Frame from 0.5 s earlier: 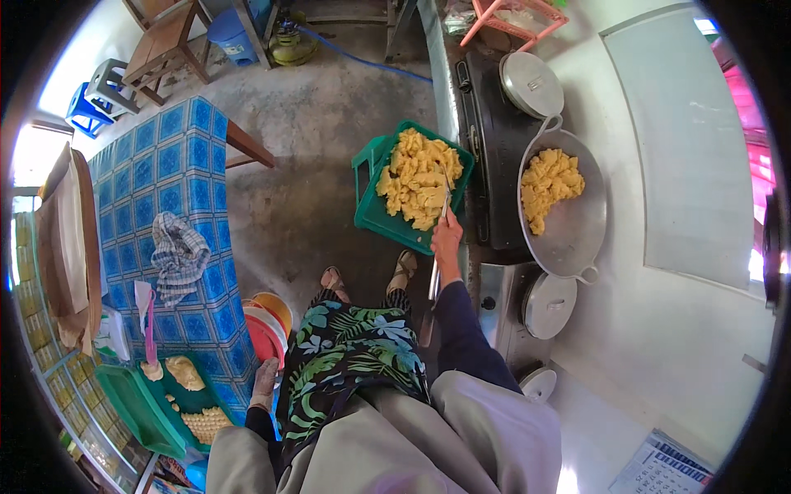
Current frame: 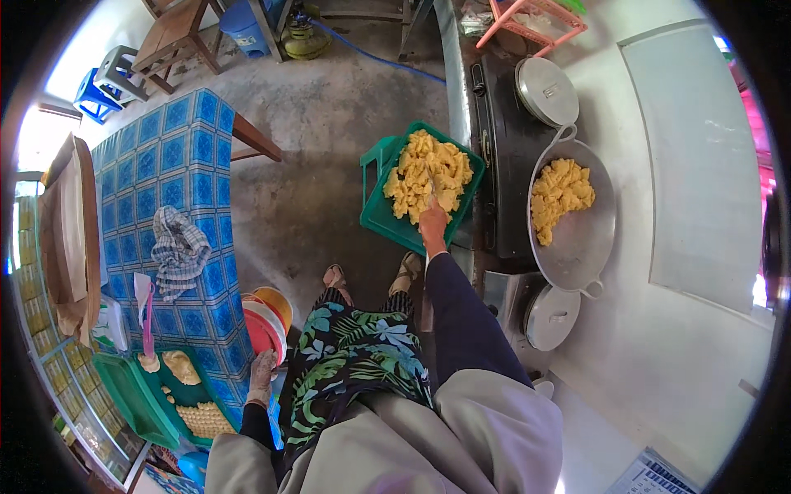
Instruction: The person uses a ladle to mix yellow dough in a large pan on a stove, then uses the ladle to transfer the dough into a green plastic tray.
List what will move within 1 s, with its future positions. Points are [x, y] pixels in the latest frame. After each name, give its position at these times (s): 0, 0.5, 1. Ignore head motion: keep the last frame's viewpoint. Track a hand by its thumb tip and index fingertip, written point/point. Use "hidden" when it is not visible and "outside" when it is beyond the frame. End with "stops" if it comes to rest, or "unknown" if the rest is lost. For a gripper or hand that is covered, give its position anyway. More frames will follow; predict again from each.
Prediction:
long metal ladle with wooden handle: [431, 241] [413, 241] [398, 245]
right hand: [428, 205]/[432, 192] [416, 198]/[417, 187] [407, 203]/[403, 205]

